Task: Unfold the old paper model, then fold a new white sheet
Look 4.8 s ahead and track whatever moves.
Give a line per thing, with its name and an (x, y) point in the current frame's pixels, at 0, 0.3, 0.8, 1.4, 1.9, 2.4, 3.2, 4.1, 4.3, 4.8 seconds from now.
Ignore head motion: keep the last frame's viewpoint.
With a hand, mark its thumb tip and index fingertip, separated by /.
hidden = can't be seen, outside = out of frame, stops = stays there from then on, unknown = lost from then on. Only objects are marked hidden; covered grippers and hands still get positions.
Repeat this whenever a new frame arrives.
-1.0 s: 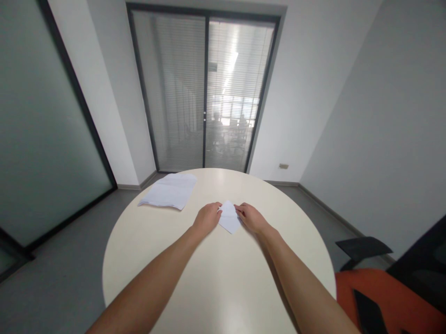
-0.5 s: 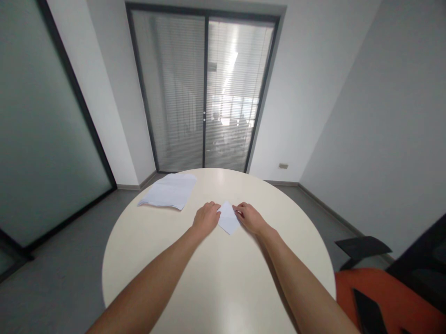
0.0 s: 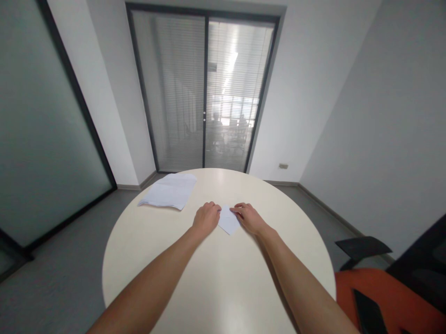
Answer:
small folded white paper: (228, 219) (228, 219) (229, 218) (228, 217) (227, 220) (229, 205) (226, 209) stops
left hand: (218, 212)/(221, 212) (218, 213)/(224, 213) (221, 213)/(221, 212) (221, 213)/(226, 200) (223, 208)/(224, 207) (218, 200)/(221, 200) (213, 216)/(221, 210) (221, 218)/(224, 219) (221, 219)/(224, 219) (220, 212)/(222, 212)
right hand: (236, 213)/(230, 210) (235, 212)/(230, 210) (239, 211)/(242, 214) (235, 208)/(235, 205) (233, 209)/(232, 201) (234, 210)/(239, 193) (240, 215)/(231, 213) stops

